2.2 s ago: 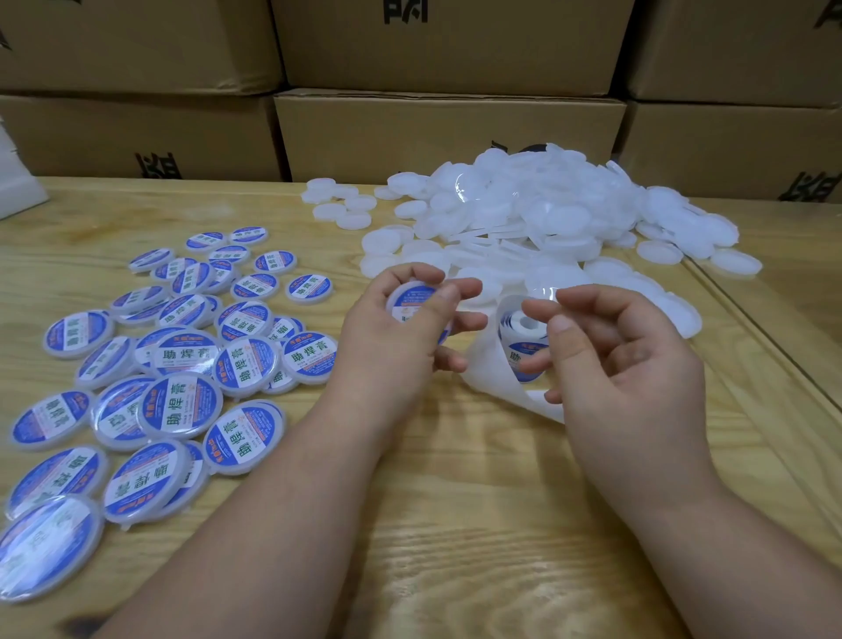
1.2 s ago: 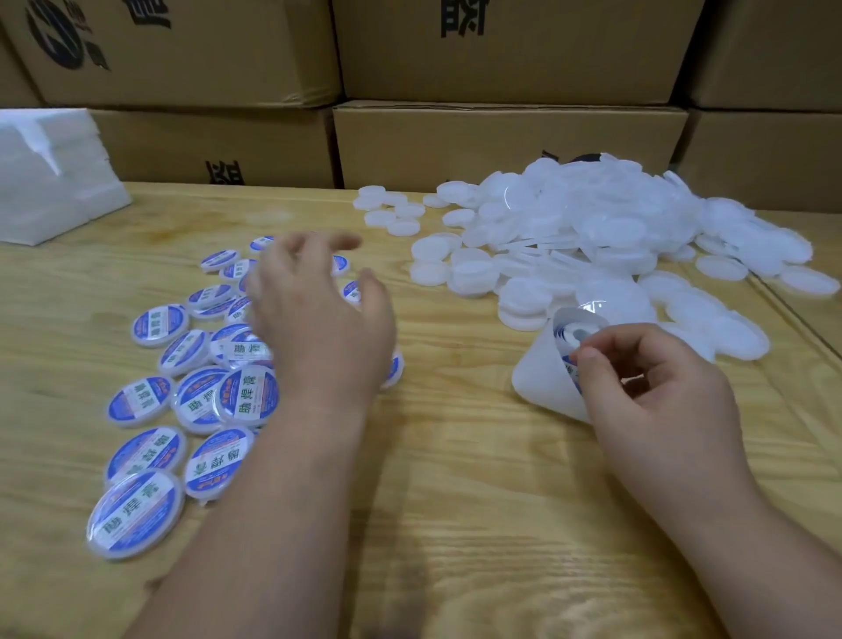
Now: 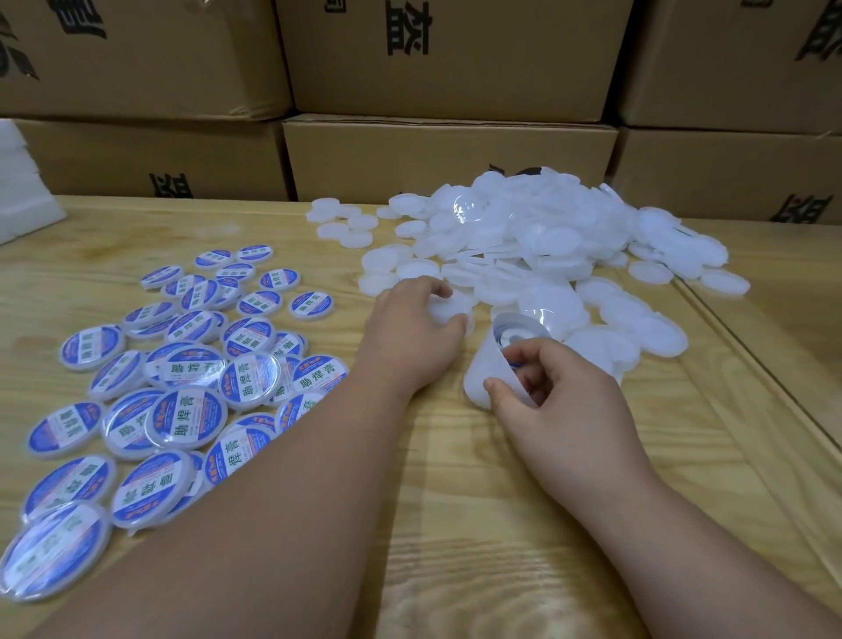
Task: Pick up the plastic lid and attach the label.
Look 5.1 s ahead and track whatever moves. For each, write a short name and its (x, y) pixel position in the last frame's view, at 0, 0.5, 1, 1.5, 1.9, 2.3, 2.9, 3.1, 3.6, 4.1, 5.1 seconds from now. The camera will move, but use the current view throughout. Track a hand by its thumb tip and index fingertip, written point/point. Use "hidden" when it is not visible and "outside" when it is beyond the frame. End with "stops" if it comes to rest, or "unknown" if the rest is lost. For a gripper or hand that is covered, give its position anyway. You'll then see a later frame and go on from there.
round plastic lid: (450, 308) (408, 352) (388, 336) (427, 346) (432, 356) (434, 357) (436, 358) (434, 361) (433, 363) (394, 334) (402, 339)
roll of labels with backing strip: (517, 345) (515, 352) (518, 350) (510, 345) (512, 342) (518, 339) (511, 341) (512, 341) (513, 339) (506, 342) (496, 351)
round blue label: hidden hidden hidden hidden hidden (506, 336) (495, 351) (495, 348) (486, 354) (454, 327) (476, 333)
left hand: (462, 311)/(449, 290) (414, 367)/(422, 309) (397, 342)/(416, 310) (441, 347)/(454, 324) (483, 349)/(485, 319) (489, 354)/(492, 343) (502, 365)/(495, 345) (497, 362)/(489, 352) (485, 356)/(491, 352) (430, 323)/(450, 313) (447, 330)/(470, 315)
right hand: (486, 383)/(500, 369) (509, 388)/(519, 396) (510, 387)/(512, 392) (522, 382)/(503, 390) (507, 393)/(485, 397) (514, 372)/(494, 351) (493, 371)/(489, 374) (485, 377)/(494, 383) (508, 380)/(479, 366) (523, 372)/(516, 340) (507, 357)/(505, 323)

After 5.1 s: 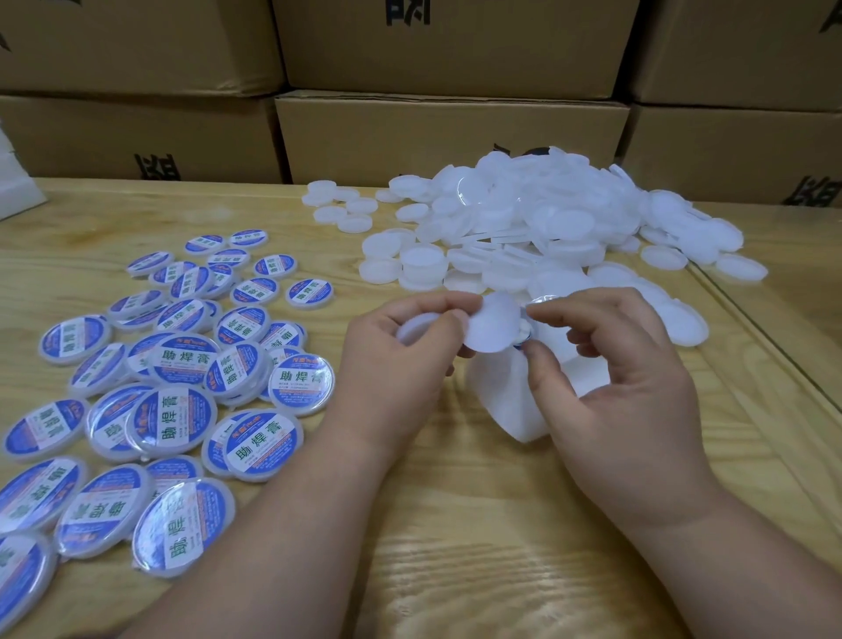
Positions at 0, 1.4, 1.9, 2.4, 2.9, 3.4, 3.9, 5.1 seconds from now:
round plastic lid: (418, 331) (481, 349) (480, 348) (450, 325) (433, 339) (310, 289) hidden (230, 368)
round plastic lid: (455, 305) (455, 305) (455, 305) (455, 305) (455, 305) (455, 305) (455, 305) (457, 342)
round blue label: (493, 323) (482, 349) (482, 348) (450, 325) (433, 339) (310, 289) hidden (230, 368)
left hand: (462, 319)/(488, 303) (469, 332)/(504, 311) (472, 366)/(510, 312) (500, 329)/(470, 284) (450, 289)/(462, 302) (272, 239)/(311, 246) (199, 245)/(227, 272) (469, 360)/(470, 322)
right hand: (526, 348)/(527, 312) (509, 349)/(557, 289) (509, 354)/(548, 299) (594, 326)/(583, 312) (581, 341)/(566, 332) (586, 339)/(565, 327) (588, 339)/(564, 318) (480, 378)/(505, 337)

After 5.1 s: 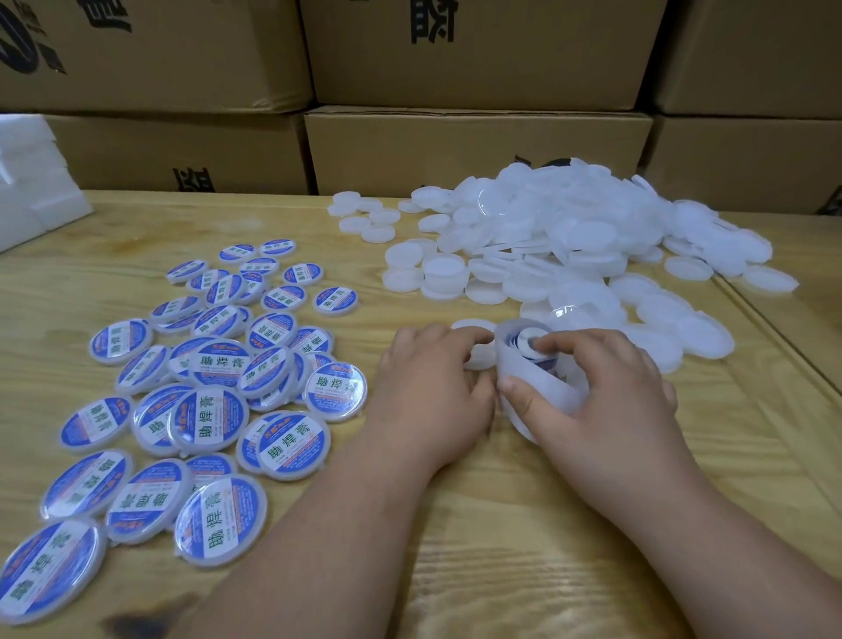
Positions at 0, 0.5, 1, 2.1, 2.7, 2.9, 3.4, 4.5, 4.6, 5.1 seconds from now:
round plastic lid: (479, 350) (455, 332) (469, 344) (477, 360) (477, 359) (474, 359) (464, 358) (469, 346) (476, 340) (494, 357)
round blue label: hidden hidden hidden (518, 350) (521, 350) (521, 352) (510, 353) (543, 346) (530, 356) (509, 363)
left hand: (489, 369)/(491, 331) (481, 322)/(468, 346) (510, 322)/(506, 334) (541, 370)/(523, 340) (544, 369)/(525, 340) (545, 371)/(526, 340) (498, 344)/(510, 347) (457, 317)/(483, 307) (454, 296)/(496, 301) (482, 359)/(521, 329)
right hand: (501, 386)/(526, 346) (534, 375)/(552, 389) (556, 388)/(547, 366) (564, 396)/(544, 364) (525, 387)/(515, 371) (537, 386)/(508, 373) (557, 386)/(533, 370) (567, 365)/(571, 374) (557, 371)/(554, 380) (534, 368)/(536, 390)

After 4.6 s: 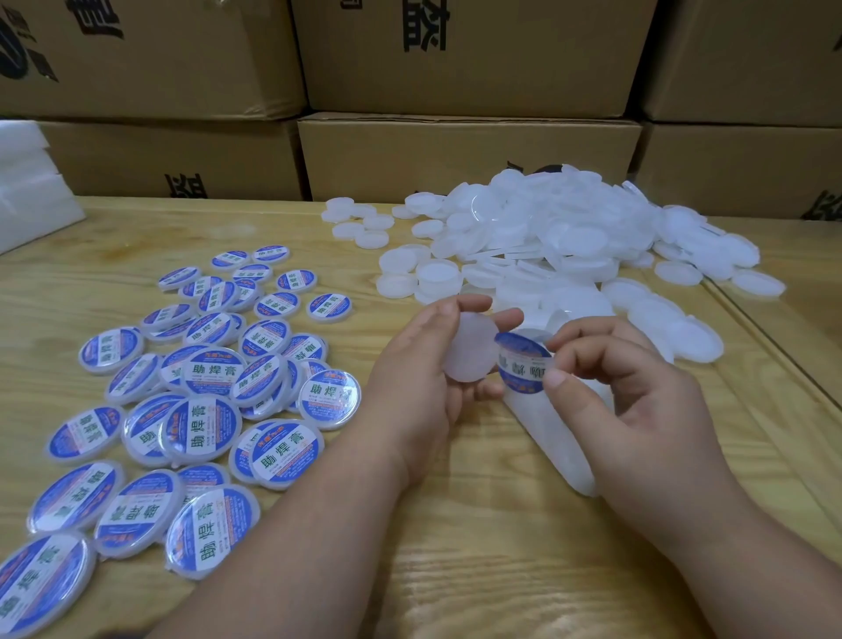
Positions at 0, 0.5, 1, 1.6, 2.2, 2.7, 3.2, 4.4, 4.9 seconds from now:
round plastic lid: (470, 347) (487, 364) (495, 367) (495, 368) (496, 361) (448, 340) hidden (348, 428) (348, 428)
round blue label: (524, 362) (503, 369) (500, 373) (499, 373) (497, 364) (450, 340) hidden (348, 428) (348, 428)
left hand: (448, 303)/(489, 307) (476, 366)/(514, 336) (486, 378)/(533, 338) (487, 379)/(531, 340) (501, 386)/(536, 338) (424, 287)/(461, 301) (307, 307)/(276, 298) (527, 414)/(523, 392) unknown
right hand: (550, 378)/(548, 387) (528, 374)/(529, 396) (526, 380)/(524, 394) (527, 378)/(522, 389) (527, 368)/(528, 370) (560, 349)/(566, 365) (520, 377)/(548, 354) (602, 484)/(596, 451) unknown

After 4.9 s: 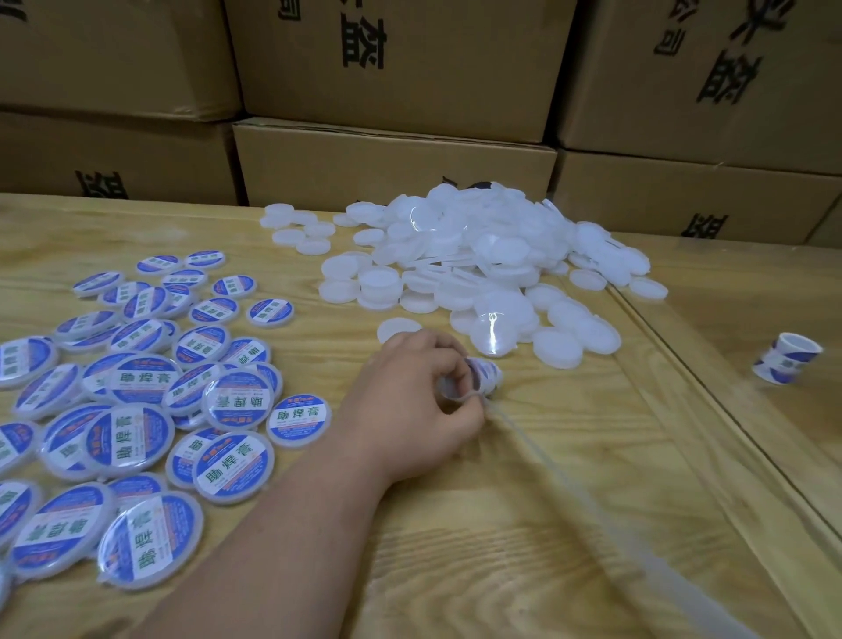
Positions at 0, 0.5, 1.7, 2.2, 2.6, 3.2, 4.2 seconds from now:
round plastic lid: (399, 331) (399, 331) (399, 331) (418, 348) (436, 364) (466, 391) (465, 385)

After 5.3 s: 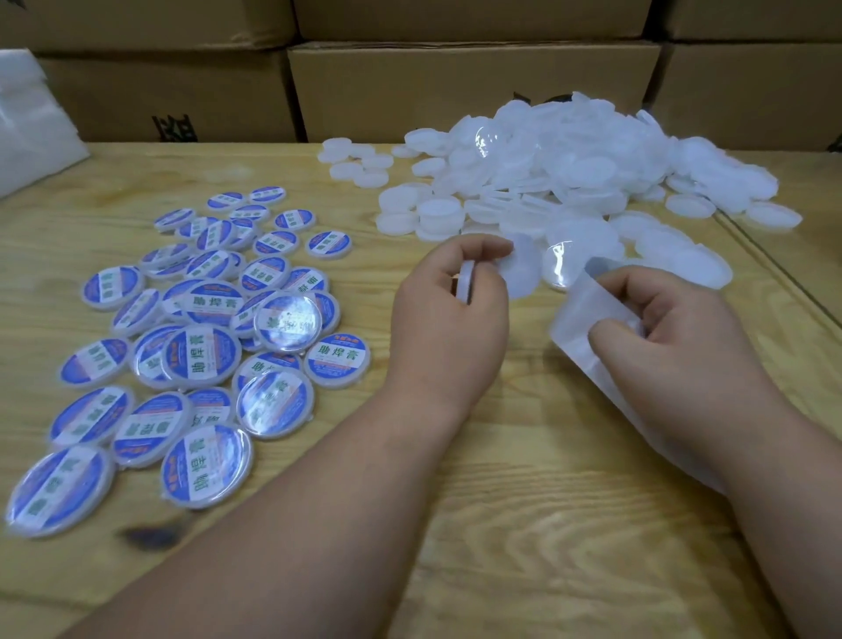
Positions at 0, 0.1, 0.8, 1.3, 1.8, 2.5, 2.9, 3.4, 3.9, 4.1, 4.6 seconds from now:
round plastic lid: (466, 281) (465, 280) (476, 284) (504, 297) (513, 291) (520, 292) (529, 284) (465, 263) (349, 257) (330, 275) (372, 293)
roll of labels with backing strip: (600, 290) (590, 291) (582, 293) (582, 293) (582, 293) (582, 293) (582, 293) (582, 293) (620, 300) (624, 294) (609, 295)
round blue label: (518, 266) (522, 263) (542, 264) (528, 279) (517, 294) (522, 293) (532, 284) (465, 263) (357, 267) (362, 275) (372, 292)
left hand: (484, 266)/(516, 247) (485, 267)/(515, 248) (463, 264)/(489, 236) (489, 261)/(524, 259) (496, 281)/(533, 252) (504, 284)/(543, 254) (543, 275)/(561, 252) (468, 210)/(484, 218) (379, 231)/(361, 213) (353, 259)/(339, 257) (553, 308)/(565, 263)
right hand: (605, 336)/(571, 314) (580, 325)/(563, 301) (560, 287)/(570, 290) (544, 289)/(555, 303) (545, 284)/(536, 313) (556, 284)/(544, 299) (549, 291)/(557, 310) (601, 260)/(619, 282) (560, 281)/(620, 251) (574, 288)/(622, 254) (593, 304)/(611, 269)

